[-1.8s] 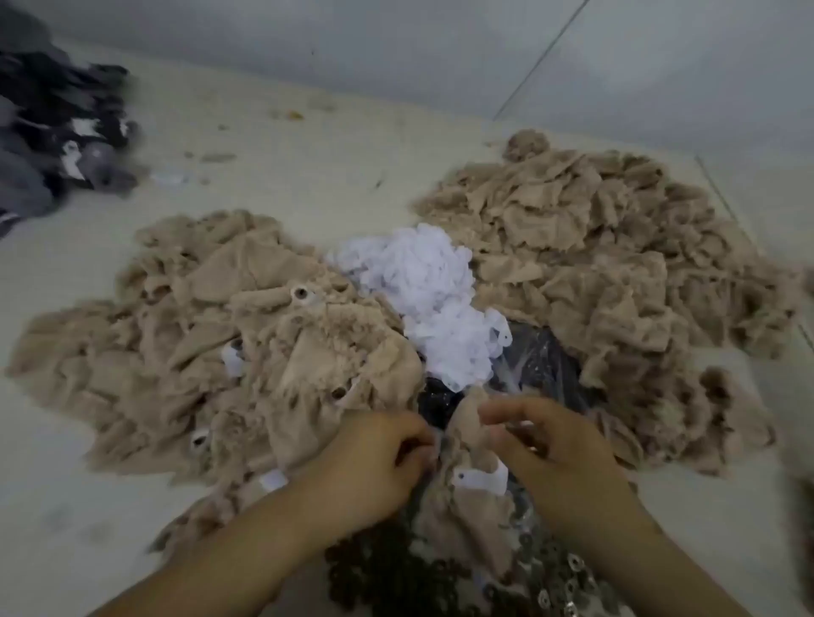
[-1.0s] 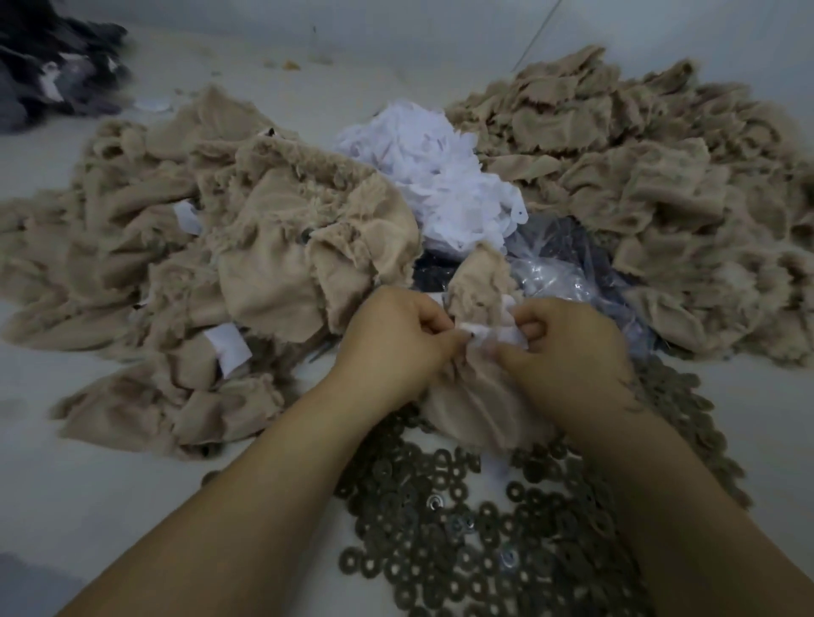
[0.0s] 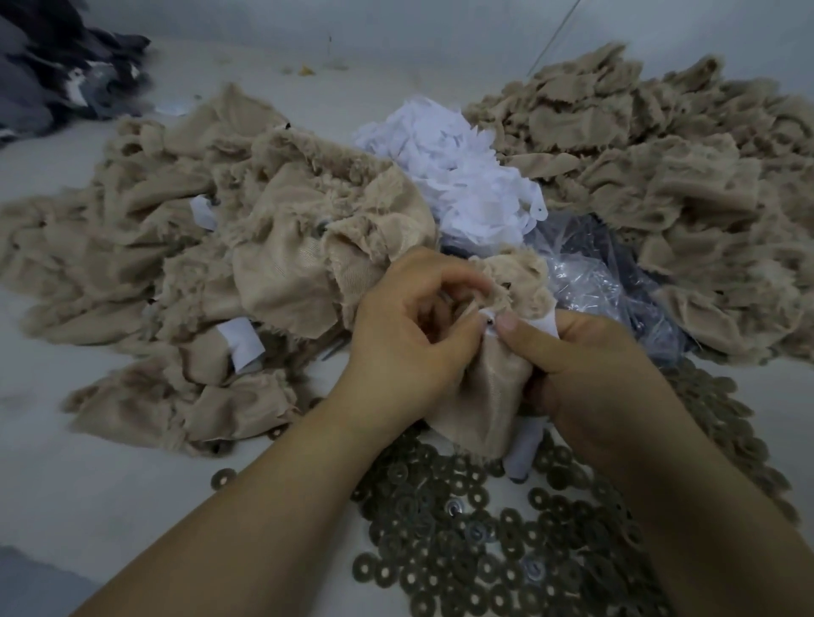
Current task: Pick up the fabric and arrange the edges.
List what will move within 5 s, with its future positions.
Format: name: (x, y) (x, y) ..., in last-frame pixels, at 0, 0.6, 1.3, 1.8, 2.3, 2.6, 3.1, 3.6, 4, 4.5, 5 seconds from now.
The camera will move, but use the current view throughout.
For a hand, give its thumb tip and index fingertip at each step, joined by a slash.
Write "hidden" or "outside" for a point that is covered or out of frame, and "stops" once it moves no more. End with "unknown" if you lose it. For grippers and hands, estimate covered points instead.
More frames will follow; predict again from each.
beige plush fabric piece: (496, 356) (498, 356) (508, 338) (496, 331) (492, 330) (495, 330) (487, 368) (488, 367) (491, 368) stops
white fabric strip with holes: (534, 324) (546, 322) (569, 313) (552, 324) (550, 326) (552, 325) (538, 329) (543, 328) (546, 326) (540, 334) (543, 328)
dark round washer: hidden hidden (497, 466) hidden hidden hidden hidden (494, 325) hidden hidden hidden
left hand: (481, 313)/(489, 292) (474, 321)/(479, 325) (496, 466)/(514, 447) (502, 456)/(493, 443) (482, 447)/(490, 444) (485, 437)/(486, 431) (484, 333)/(483, 327) (485, 324)/(484, 312) (483, 326)/(484, 321) (488, 334)/(484, 336) (483, 309)/(477, 328)
right hand: (503, 324)/(479, 334) (498, 318)/(541, 258) (530, 303)/(590, 220) (510, 315)/(524, 298) (507, 317)/(519, 298) (511, 315)/(527, 293) (486, 324)/(502, 296) (490, 321)/(506, 291) (494, 315)/(501, 295) (491, 323)/(490, 296) (501, 313)/(500, 291)

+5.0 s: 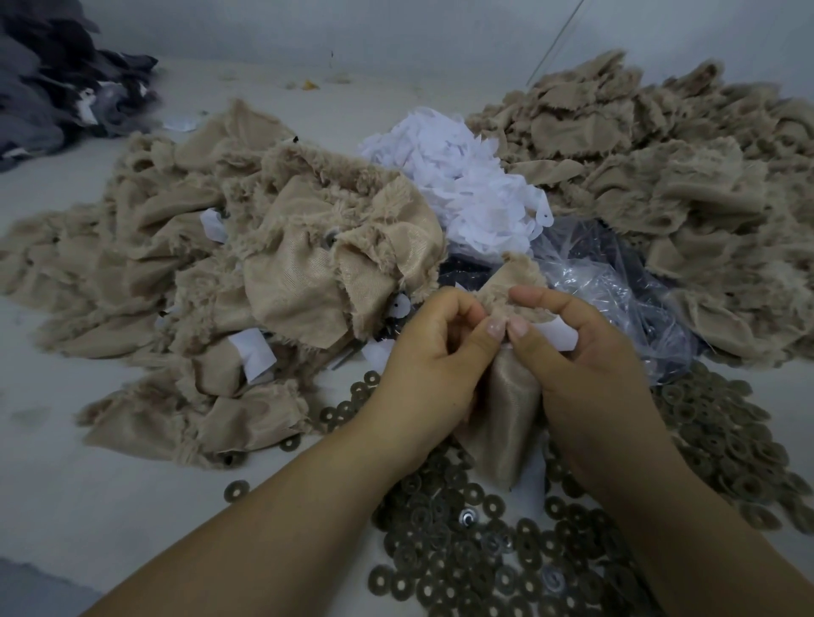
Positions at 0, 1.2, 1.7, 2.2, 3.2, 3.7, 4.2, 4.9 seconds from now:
beige plush fabric piece: (506, 375) (473, 366) (512, 345) (508, 353) (519, 356) (521, 354) (522, 368) (518, 359)
white fabric strip with holes: (555, 333) (486, 343) (494, 415) (458, 421) (452, 393) (474, 386) (485, 329) (485, 335)
left hand: (494, 316)/(488, 334) (468, 282)/(469, 321) (474, 332)/(474, 345) (490, 312)/(464, 335) (475, 421)/(494, 398) (502, 398)/(496, 398) (514, 339)/(493, 354) (512, 350)/(484, 360)
right hand: (512, 319)/(510, 297) (512, 316)/(475, 283) (517, 313)/(468, 319) (509, 328)/(470, 314) (532, 304)/(491, 309) (530, 310)/(490, 318) (517, 312)/(476, 312) (497, 320)/(457, 332)

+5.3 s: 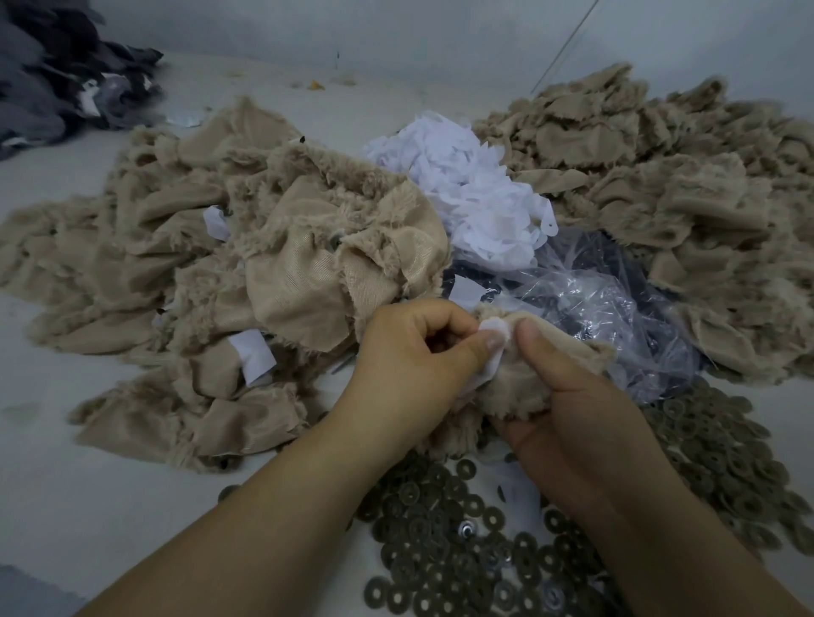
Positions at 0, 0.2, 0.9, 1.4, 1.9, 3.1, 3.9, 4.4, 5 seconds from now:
beige plush fabric piece: (516, 375) (510, 378) (498, 357) (449, 323) (469, 341) (510, 342) (510, 351) (518, 349) (511, 340)
white fabric strip with holes: (491, 350) (482, 349) (453, 332) (407, 299) (433, 319) (467, 348) (467, 353) (465, 378) (463, 405)
left hand: (498, 328)/(487, 354) (494, 330)/(479, 347) (466, 302)/(464, 311) (415, 261)/(420, 282) (448, 280)/(445, 297) (481, 309)/(477, 321) (489, 311)/(482, 316) (502, 330)/(501, 332) (475, 310)/(476, 311)
right hand: (516, 322)/(470, 323) (516, 322)/(474, 319) (542, 370)/(549, 381) (534, 359)/(519, 365) (522, 359)/(502, 345) (507, 330)/(499, 307) (496, 344)/(488, 315) (508, 334)/(481, 303) (520, 322)/(494, 296)

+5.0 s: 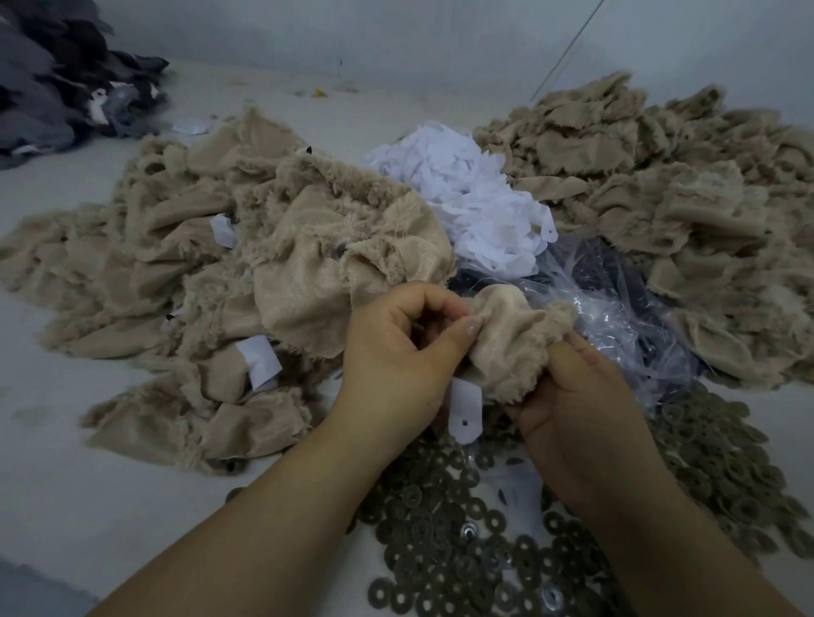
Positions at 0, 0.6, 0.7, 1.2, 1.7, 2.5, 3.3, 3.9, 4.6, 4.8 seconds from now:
white fabric strip with holes: (464, 410) (455, 424) (450, 422) (442, 432) (444, 420) (431, 414) (432, 413) (445, 424) stops
left hand: (476, 317)/(477, 318) (480, 326)/(490, 314) (476, 328)/(486, 314) (481, 339)/(489, 334) (475, 337)/(486, 328) (459, 319)/(465, 317) (459, 319)/(463, 326) (469, 322)/(473, 333) (471, 333)/(474, 345) (469, 340)/(471, 348)
right hand: (520, 328)/(494, 303) (490, 350)/(478, 323) (487, 350)/(473, 329) (498, 325)/(473, 328) (496, 330)/(489, 323) (485, 319)/(480, 318) (481, 329)/(471, 321) (484, 339)/(477, 340) (486, 332)/(478, 335) (488, 332)/(482, 341)

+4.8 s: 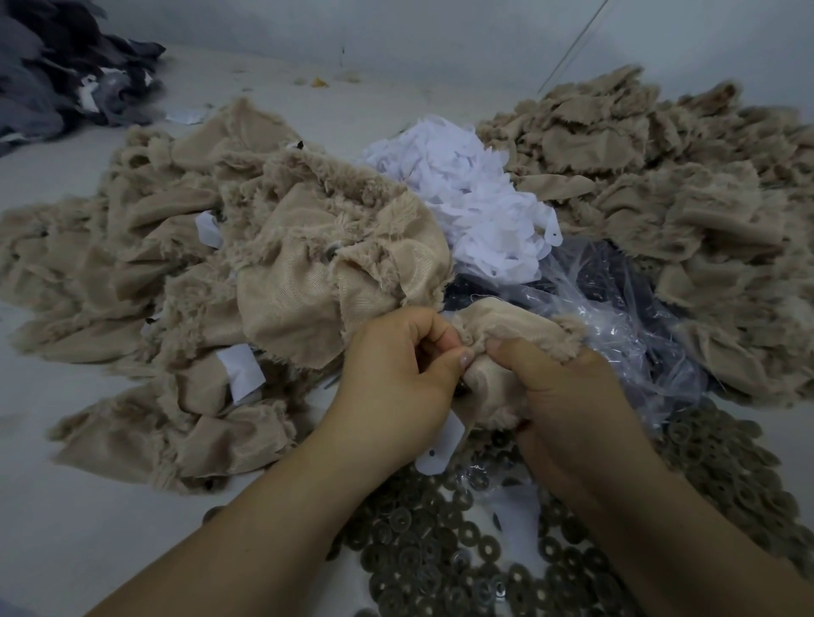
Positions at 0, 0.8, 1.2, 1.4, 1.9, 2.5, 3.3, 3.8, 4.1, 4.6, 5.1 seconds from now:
beige plush fabric piece: (502, 366) (497, 357) (496, 361) (501, 361) (492, 363) (491, 367) (504, 356) (483, 349) (478, 348) (502, 357) (494, 355)
white fabric strip with holes: (440, 444) (437, 434) (440, 435) (450, 432) (448, 436) (447, 447) (456, 440) (414, 410) (408, 409) (429, 443) (428, 439)
left hand: (465, 352)/(467, 363) (474, 330)/(476, 338) (459, 313)/(459, 342) (473, 316)/(467, 351) (445, 309)/(444, 352) (457, 315)/(447, 359) (481, 322)/(470, 354) (438, 310)/(443, 338) (437, 309)/(446, 330) (460, 331)/(469, 351) (464, 329)/(463, 350)
right hand: (486, 343)/(479, 352) (502, 311)/(437, 317) (482, 315)/(434, 318) (479, 318)/(437, 320) (472, 326)/(435, 316) (468, 337)/(423, 336) (474, 323)/(442, 318) (497, 369)/(457, 326) (490, 339)/(471, 311) (482, 345)/(468, 332) (506, 323)/(475, 306)

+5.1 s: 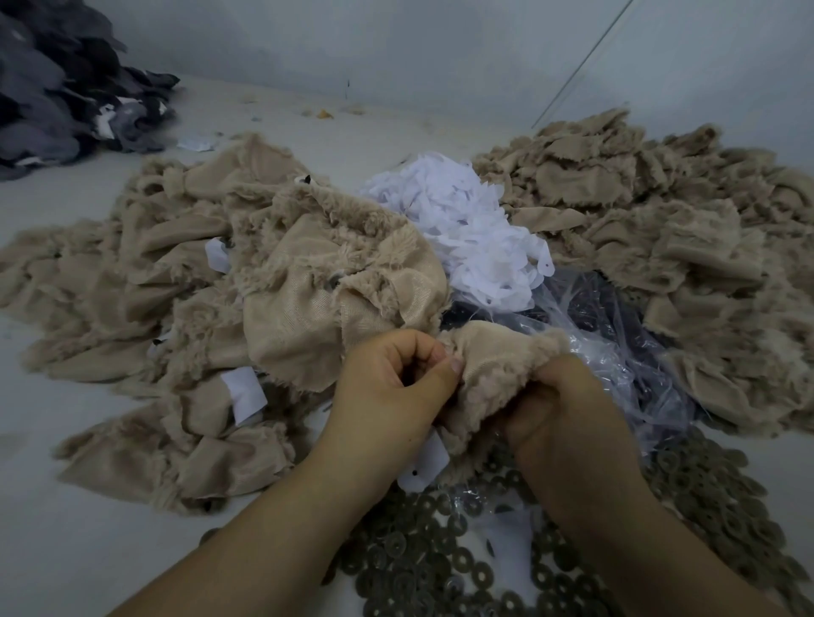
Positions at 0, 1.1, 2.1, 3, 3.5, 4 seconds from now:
beige plush fabric piece: (488, 382) (502, 385) (490, 387) (480, 402) stops
white fabric strip with holes: (424, 463) (431, 475) (453, 456) (452, 404) (448, 407) (449, 412)
left hand: (460, 356)/(458, 376) (460, 370)/(484, 356) (459, 453)/(484, 450) (468, 392)/(458, 400) (465, 369)/(458, 402) (467, 372)/(460, 406)
right hand: (500, 351)/(471, 333) (473, 358)/(537, 296) (496, 355)/(491, 336) (465, 373)/(471, 353) stops

